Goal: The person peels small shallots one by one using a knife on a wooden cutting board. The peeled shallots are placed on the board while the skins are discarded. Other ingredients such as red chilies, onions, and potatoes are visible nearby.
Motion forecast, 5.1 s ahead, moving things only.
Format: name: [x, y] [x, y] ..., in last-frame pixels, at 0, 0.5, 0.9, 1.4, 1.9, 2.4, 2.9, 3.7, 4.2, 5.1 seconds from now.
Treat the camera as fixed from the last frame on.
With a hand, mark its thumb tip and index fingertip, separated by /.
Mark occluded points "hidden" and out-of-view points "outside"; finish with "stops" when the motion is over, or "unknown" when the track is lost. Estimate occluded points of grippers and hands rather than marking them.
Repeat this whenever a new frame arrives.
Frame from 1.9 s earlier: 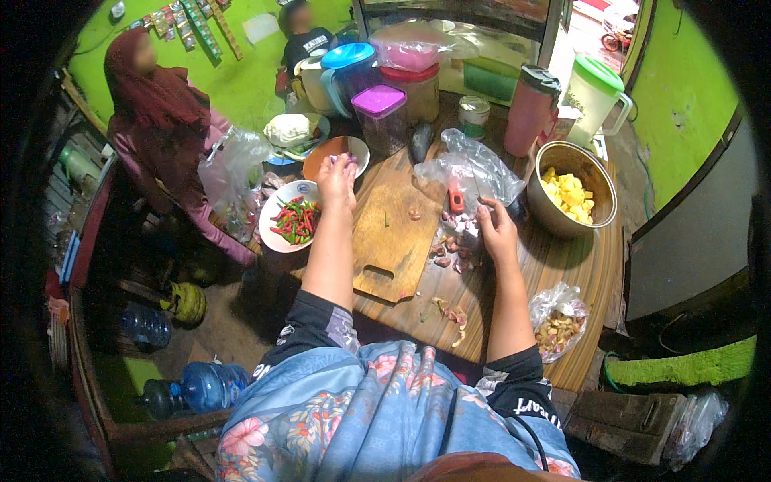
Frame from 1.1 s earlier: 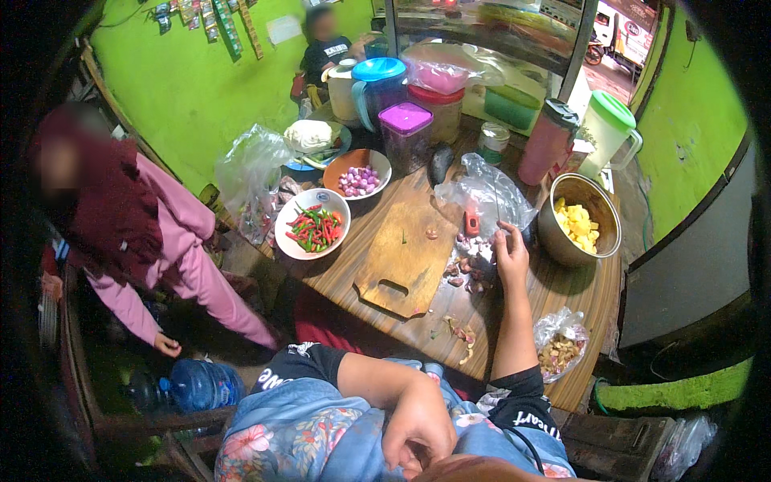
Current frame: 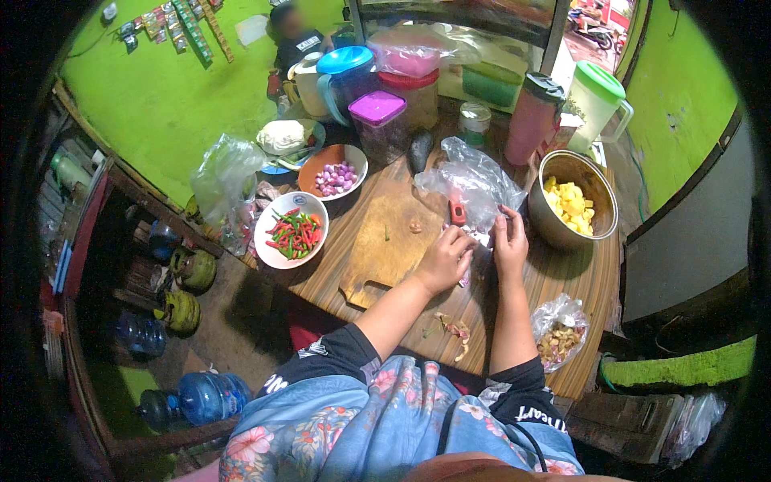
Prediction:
black-handled kitchen knife: [500, 212] [491, 218] [450, 226] [451, 226] [452, 227] [450, 219] [458, 226] [461, 221] [446, 227] [463, 209]
small purple shallot: hidden [456, 224] [438, 225] [439, 225] [444, 229] [443, 230] [452, 231] [446, 223] [432, 232] hidden
left hand: [471, 254]/[473, 247] [451, 227]/[455, 221] [440, 225]/[443, 212] [446, 225]/[449, 215] [445, 230]/[447, 220] [448, 233]/[453, 223] [451, 231]/[457, 221] [440, 223]/[443, 206] [440, 227]/[442, 218] [320, 163]/[308, 135]
right hand: [500, 218]/[503, 211] [486, 222]/[487, 211] [457, 241]/[460, 220] [457, 241]/[460, 219] [458, 241]/[458, 222] [459, 240]/[461, 223] [461, 235]/[465, 228] [464, 230]/[464, 218] [451, 243]/[455, 220] [467, 221]/[468, 217]

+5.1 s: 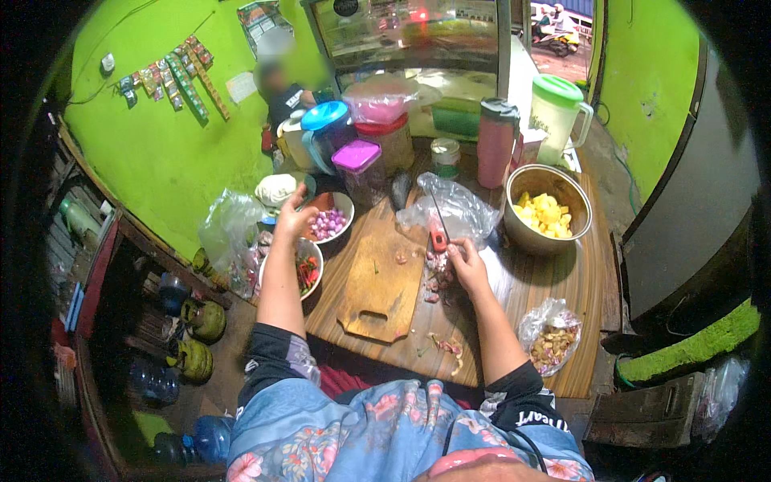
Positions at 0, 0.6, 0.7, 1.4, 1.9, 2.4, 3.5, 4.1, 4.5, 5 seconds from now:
black-handled kitchen knife: [446, 235] [469, 237] [468, 236] [465, 234] [470, 234] [470, 233] [471, 233] [469, 237] [475, 234] [478, 238]
left hand: [314, 207]/[302, 183] [376, 304]/[365, 309] stops
right hand: [450, 245]/[452, 241] [471, 239]/[467, 240] [470, 241]/[466, 241] [466, 242]/[465, 237] [472, 237]/[466, 240] [473, 238]/[468, 235] [472, 238]/[466, 236] [471, 241]/[464, 239] [476, 238]/[468, 235] [481, 235]/[471, 233]

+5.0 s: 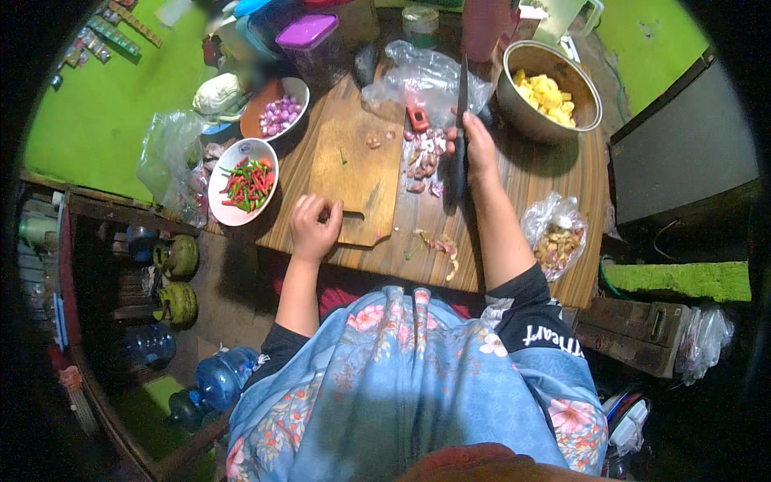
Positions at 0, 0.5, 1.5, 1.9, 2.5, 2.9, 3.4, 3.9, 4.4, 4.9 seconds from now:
black-handled kitchen knife: [461, 118] [467, 124] [406, 131] [404, 134] [400, 130] [412, 132] [410, 128] [407, 121] stops
small purple shallot: hidden hidden [390, 134] [391, 136] [396, 140] [406, 136] stops
left hand: [340, 205]/[327, 215] [414, 163]/[415, 154] [392, 130]/[394, 121] [396, 133]/[397, 122] [399, 140]/[398, 132] [405, 139]/[406, 131] [396, 135]/[398, 127] [403, 136]/[401, 126] [395, 132]/[394, 122] [401, 135]/[399, 127]
right hand: [466, 115]/[452, 113] [474, 110]/[463, 106] [415, 149]/[416, 125] [413, 151]/[414, 124] [411, 149]/[413, 128] [417, 143]/[417, 133] [416, 143]/[416, 135] stops

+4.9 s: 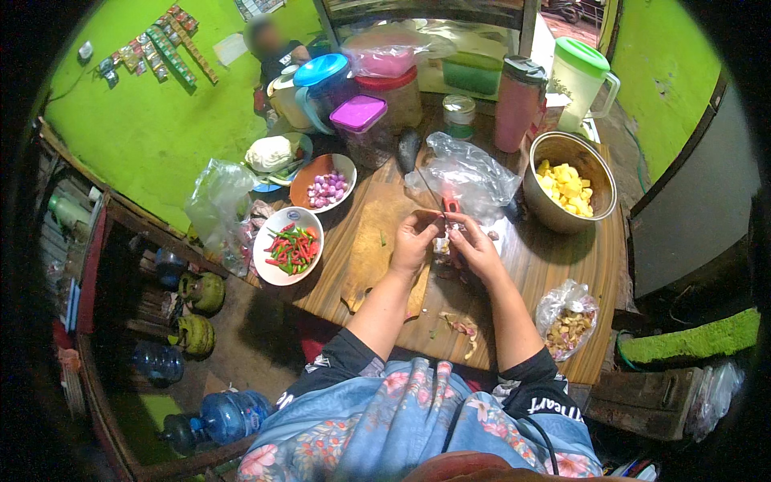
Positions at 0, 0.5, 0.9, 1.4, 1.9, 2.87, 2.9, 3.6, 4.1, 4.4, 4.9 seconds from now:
small purple shallot: [440, 222] [458, 225] [437, 222] [440, 230] [445, 227] [439, 222] [439, 221] [438, 221] [442, 222] [438, 220] [437, 218]
left hand: [438, 223]/[437, 215] [453, 234]/[455, 224] [434, 224]/[434, 210] [441, 232]/[440, 222] [438, 230]/[438, 215] [435, 227]/[431, 216] [436, 227]/[432, 216] [435, 223]/[434, 212] [437, 224]/[438, 214] [433, 223]/[434, 212] [431, 221]/[432, 210]

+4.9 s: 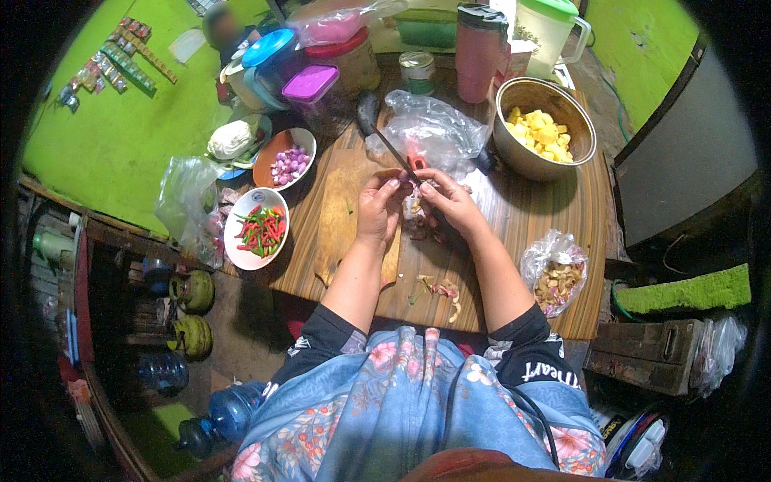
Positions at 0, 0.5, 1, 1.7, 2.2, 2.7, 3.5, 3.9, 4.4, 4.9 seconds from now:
black-handled kitchen knife: [410, 172] [411, 170] [413, 167] [450, 147] [473, 147] [436, 167] [424, 175] [429, 169] [423, 167] [421, 169]
small purple shallot: [402, 178] [401, 181] [404, 179] [294, 161] hidden hidden hidden hidden hidden hidden
small purple shallot: hidden hidden hidden hidden hidden [409, 169] [418, 179] [430, 184] [418, 175] [416, 177]
left hand: [396, 182]/[396, 171] [398, 184]/[394, 173] [399, 182]/[395, 176] [312, 153]/[302, 139] [404, 186]/[406, 178] [406, 172]/[404, 163] [416, 181]/[412, 173] [432, 188]/[428, 181] [416, 177]/[414, 169] [416, 179]/[413, 170]
right hand: [422, 187]/[413, 178] [422, 184]/[416, 175] [423, 183]/[418, 171] [455, 161]/[448, 151] [476, 153]/[469, 146] [439, 177]/[434, 162] [430, 189]/[431, 175] [437, 181]/[437, 172] [434, 184]/[433, 174] [430, 188]/[428, 171]

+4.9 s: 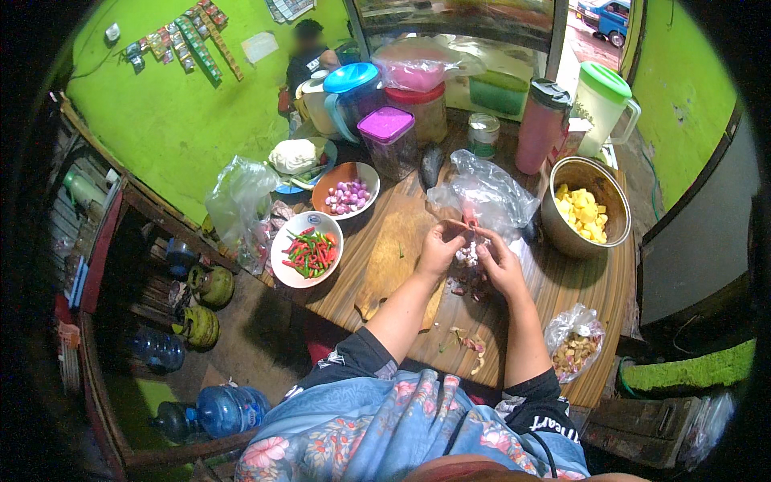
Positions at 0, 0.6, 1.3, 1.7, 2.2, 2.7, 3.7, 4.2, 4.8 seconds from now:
black-handled kitchen knife: [473, 229] [470, 234] [519, 214] [552, 219] [510, 216] [507, 221] [467, 239] [464, 244] [458, 240]
small purple shallot: [467, 235] [467, 241] [349, 189] hidden hidden hidden hidden hidden hidden
left hand: [467, 237]/[466, 228] [466, 240]/[466, 231] [370, 184]/[356, 169] [507, 251]/[512, 239] [450, 232]/[453, 225] [474, 279]/[474, 269] [459, 244]/[458, 235] [456, 243]/[456, 236] [459, 249]/[462, 241]
right hand: [479, 249]/[479, 232] [477, 252]/[480, 234] [518, 225]/[519, 217] [552, 221]/[547, 217] [511, 228]/[506, 219] [508, 231]/[502, 224] [473, 252]/[469, 237] [468, 257]/[469, 238] [466, 257]/[472, 244]

